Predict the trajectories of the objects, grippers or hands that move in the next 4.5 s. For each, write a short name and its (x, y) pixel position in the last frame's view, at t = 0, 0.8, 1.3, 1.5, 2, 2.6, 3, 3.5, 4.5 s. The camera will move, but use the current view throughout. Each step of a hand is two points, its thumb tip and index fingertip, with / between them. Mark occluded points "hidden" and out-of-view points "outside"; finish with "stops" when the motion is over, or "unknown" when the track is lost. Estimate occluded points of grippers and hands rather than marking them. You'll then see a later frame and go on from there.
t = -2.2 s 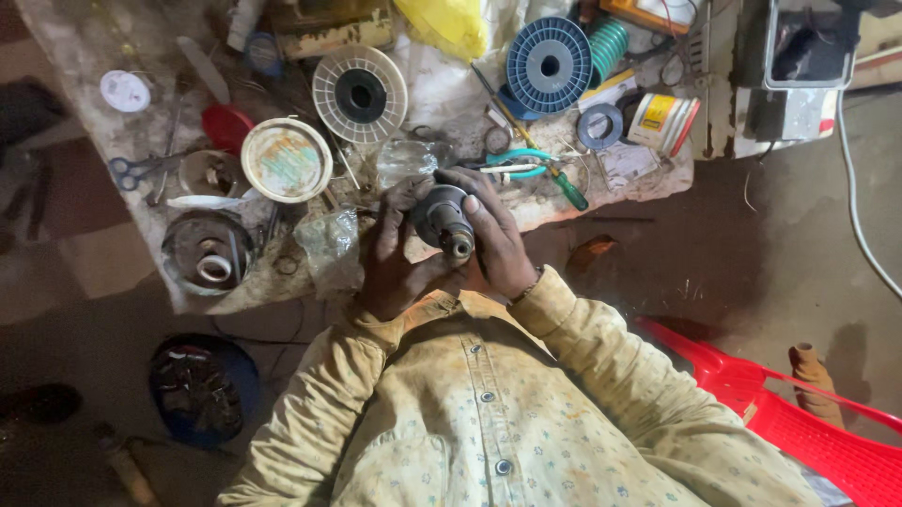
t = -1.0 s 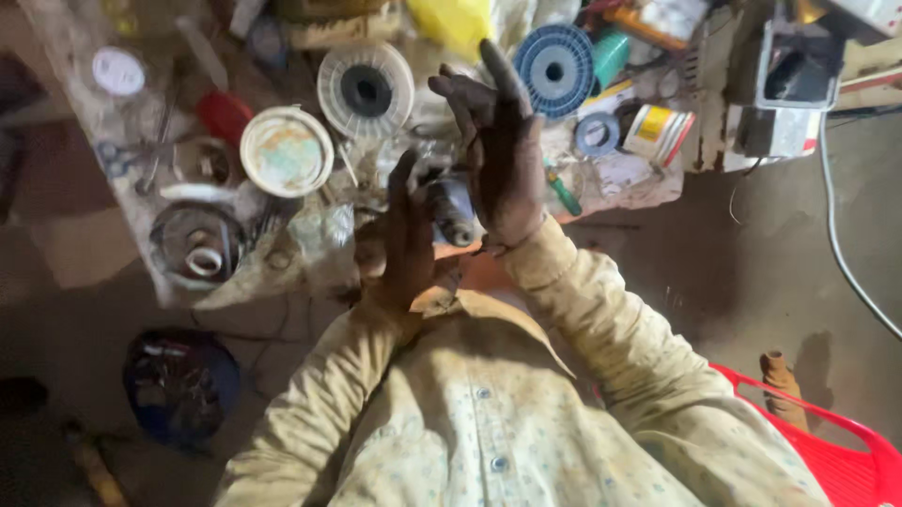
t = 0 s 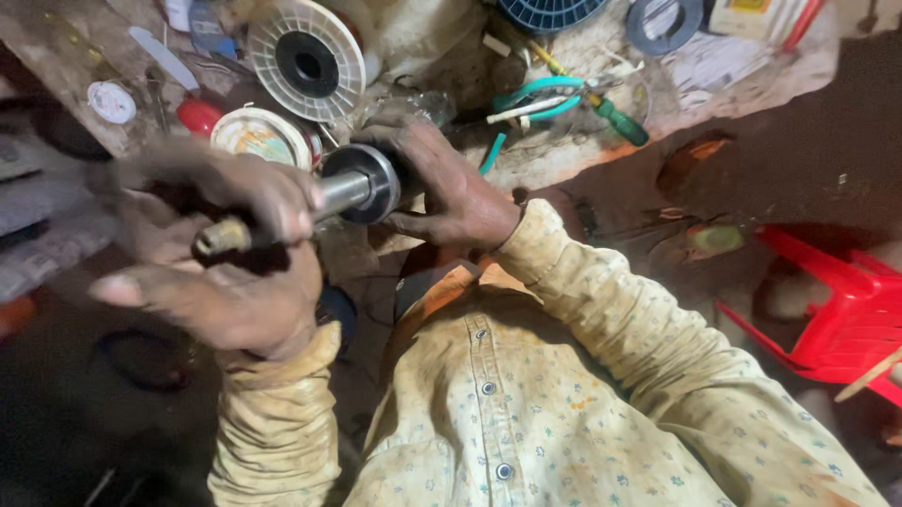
dark cylindrical motor rotor with steel shaft: (352, 187) (326, 232) (363, 225) (372, 223) (394, 196) (396, 203) (396, 200) (421, 183) (560, 90)
small curved metal wire clip: hidden hidden hidden hidden hidden hidden hidden (253, 261) (300, 233)
left hand: (117, 294)/(213, 196) (3, 393)/(144, 336) (100, 397)/(245, 327) (115, 383)/(278, 323) (460, 265)/(483, 234) (304, 241)/(286, 231) (306, 230)/(300, 227) (223, 270)/(208, 246) (291, 254)/(285, 244)
right hand: (387, 229)/(360, 134) (368, 270)/(320, 173) (386, 266)/(348, 169) (394, 265)/(358, 169) (443, 291)/(415, 180) (402, 241)/(395, 201) (418, 248)/(390, 194) (442, 227)/(414, 174) (696, 40)/(691, 20)

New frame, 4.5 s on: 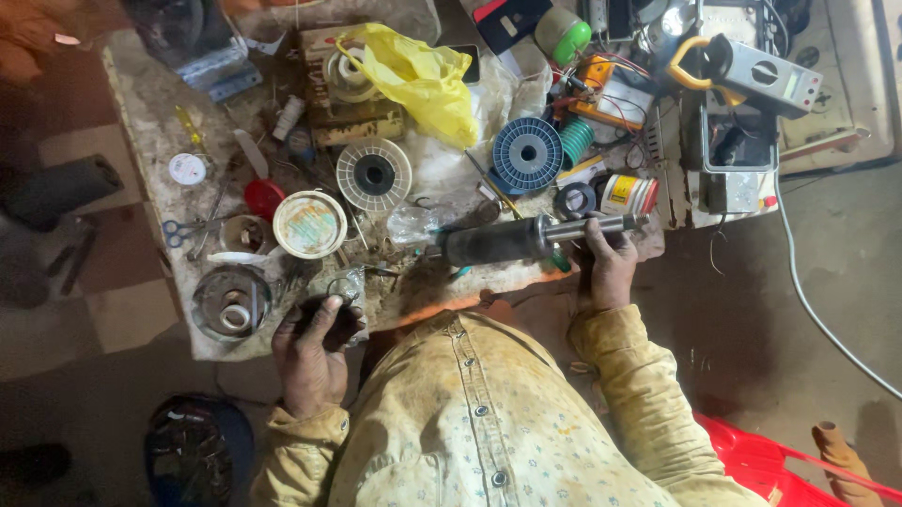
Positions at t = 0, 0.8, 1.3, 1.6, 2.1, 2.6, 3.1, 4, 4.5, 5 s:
dark cylindrical motor rotor with steel shaft: (521, 238) (456, 166) (451, 162) stops
small curved metal wire clip: (342, 290) (305, 360) (300, 356) (323, 341) (353, 324) (387, 319) (408, 303) (441, 314) (480, 308) (573, 307)
teal-handled long-nose pliers: (468, 269) (468, 269) (468, 269) (468, 269) (468, 269) (468, 269) (481, 256) (500, 276) (514, 309) (557, 300)
left hand: (331, 305)/(327, 298) (297, 377)/(295, 369) (291, 372)/(290, 364) (314, 357)/(316, 350) (345, 335)/(343, 334) (377, 326)/(372, 329) (400, 313)/(394, 293) (426, 311)/(427, 311) (465, 306)/(468, 306) (557, 302)/(562, 299)
right hand: (595, 222)/(592, 214) (442, 65)/(448, 72) (433, 64)/(458, 70) (424, 70)/(437, 76) (487, 242)/(492, 207) (493, 255)/(491, 236) (457, 251)/(474, 240) (505, 256)/(517, 269) (526, 307)/(502, 304) (545, 299)/(533, 283)

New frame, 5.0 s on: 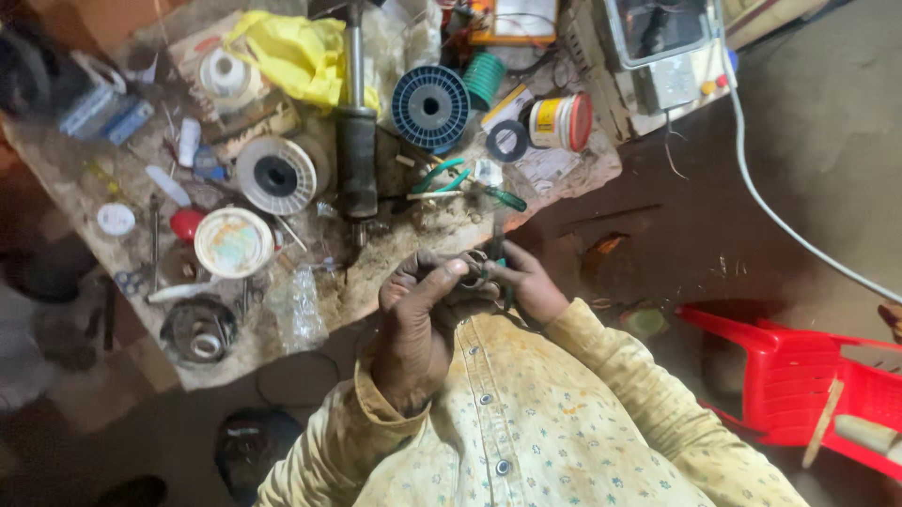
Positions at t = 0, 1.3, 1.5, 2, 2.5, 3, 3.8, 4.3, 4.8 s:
small curved metal wire clip: (471, 268) (498, 402) (503, 426) (519, 420) (541, 408) (553, 424) (545, 403) (554, 404) (543, 366)
teal-handled long-nose pliers: (498, 255) (527, 469) (501, 458) (557, 453) (584, 443) (590, 459) (583, 437) (588, 434) (608, 445)
left hand: (452, 267)/(458, 262) (472, 391)/(478, 395) (496, 403)/(500, 407) (520, 396)/(514, 396) (543, 381)/(533, 383) (552, 406)/(550, 404) (559, 387)/(535, 388) (564, 389)/(539, 390) (546, 342)/(541, 348)
right hand: (486, 257)/(475, 242) (508, 470)/(510, 439) (480, 476)/(487, 447) (544, 486)/(551, 441) (576, 474)/(574, 430) (581, 487)/(593, 458) (571, 464)/(581, 434) (579, 467)/(589, 438) (606, 484)/(609, 431)

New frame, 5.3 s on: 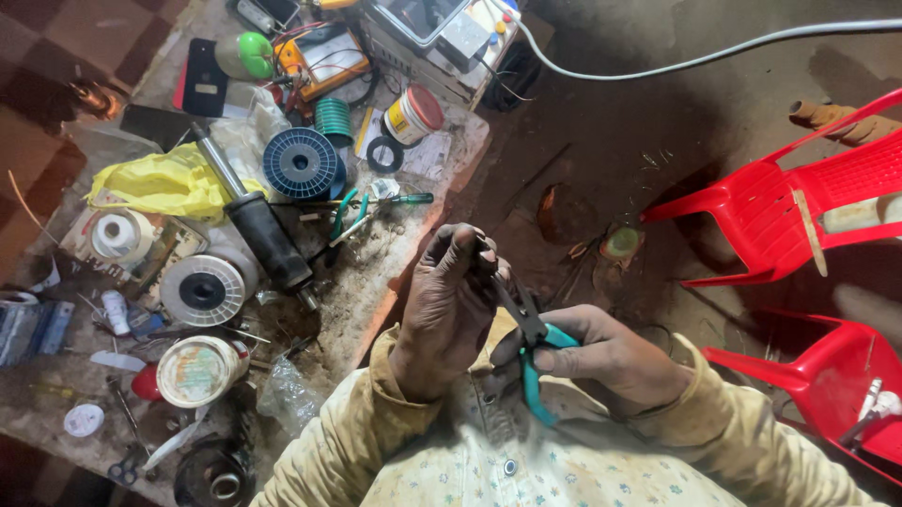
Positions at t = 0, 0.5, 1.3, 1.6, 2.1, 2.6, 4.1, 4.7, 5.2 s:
small curved metal wire clip: (481, 239) (495, 243) (551, 289) (552, 286) (551, 280) (547, 240) (479, 240) (487, 247) (488, 248)
teal-handled long-nose pliers: (533, 334) (531, 335) (567, 354) (568, 352) (565, 351) (564, 342) (575, 296) (522, 339) (519, 343)
left hand: (459, 239)/(471, 238) (472, 241)/(495, 249) (541, 273)/(525, 261) (550, 274)/(524, 260) (547, 268)/(528, 254) (533, 224)/(543, 220) (464, 246)/(464, 240) (475, 244)/(476, 239) (474, 245)/(475, 241)
right hand: (538, 363)/(504, 357) (543, 352)/(514, 355) (573, 383)/(558, 397) (570, 380)/(558, 388) (567, 380)/(558, 386) (573, 369)/(524, 362) (565, 327)/(534, 300) (524, 372)/(483, 372) (521, 370)/(483, 371)

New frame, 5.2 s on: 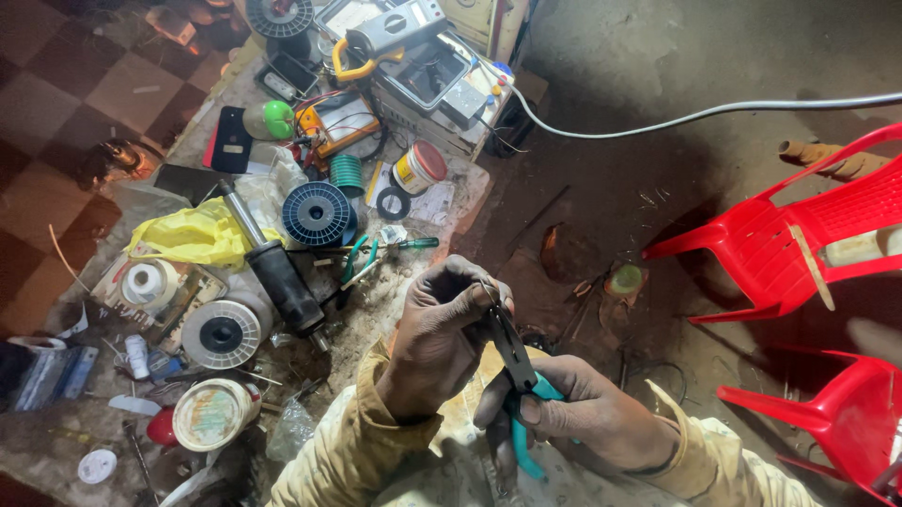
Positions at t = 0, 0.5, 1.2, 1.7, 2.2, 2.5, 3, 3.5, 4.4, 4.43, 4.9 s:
teal-handled long-nose pliers: (523, 379) (531, 370) (511, 372) (529, 365) (530, 368) (528, 362) (524, 380) (515, 377) (504, 370) (504, 371) (513, 370)
left hand: (479, 289)/(480, 285) (471, 283)/(504, 292) (416, 179)/(474, 271) (467, 164)/(495, 260) (497, 160)/(498, 260) (488, 168)/(498, 255) (511, 182)/(510, 279) (528, 196)/(505, 284) (470, 151)/(473, 234) (470, 150)/(472, 234) (471, 156)/(470, 247)
right hand: (526, 405)/(490, 407) (541, 384)/(523, 417) (527, 389)/(506, 423) (542, 380)/(523, 414) (531, 383)/(500, 385) (529, 388)/(519, 418) (521, 407)/(521, 440) (514, 409)/(513, 440) (487, 399)/(451, 402) (487, 399)/(451, 403) (493, 393)/(473, 402)

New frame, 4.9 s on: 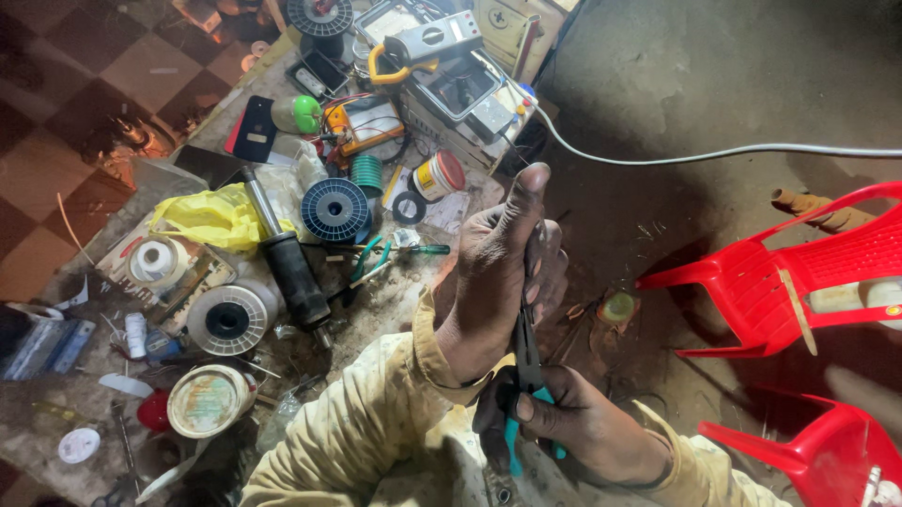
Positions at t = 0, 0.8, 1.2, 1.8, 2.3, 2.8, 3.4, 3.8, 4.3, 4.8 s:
teal-handled long-nose pliers: (530, 382) (532, 377) (530, 373) (519, 375) (527, 362) (535, 362) (630, 348) (620, 336) (690, 301) (671, 312)
left hand: (531, 171)/(516, 257) (541, 181)/(523, 261) (562, 198)/(528, 271) (566, 222)/(534, 275) (506, 182)/(520, 250) (536, 193)/(528, 257) (535, 180)/(539, 240) (552, 194)/(562, 238) (568, 232)/(585, 258) (576, 257)/(586, 265)
right hand: (510, 403)/(487, 411) (516, 398)/(498, 420) (532, 393)/(525, 442) (523, 392)/(517, 438) (520, 381)/(524, 413) (523, 370)/(514, 401) (577, 342)/(581, 340) (578, 316)/(588, 291) (631, 285)/(626, 282) (608, 305)/(606, 280)

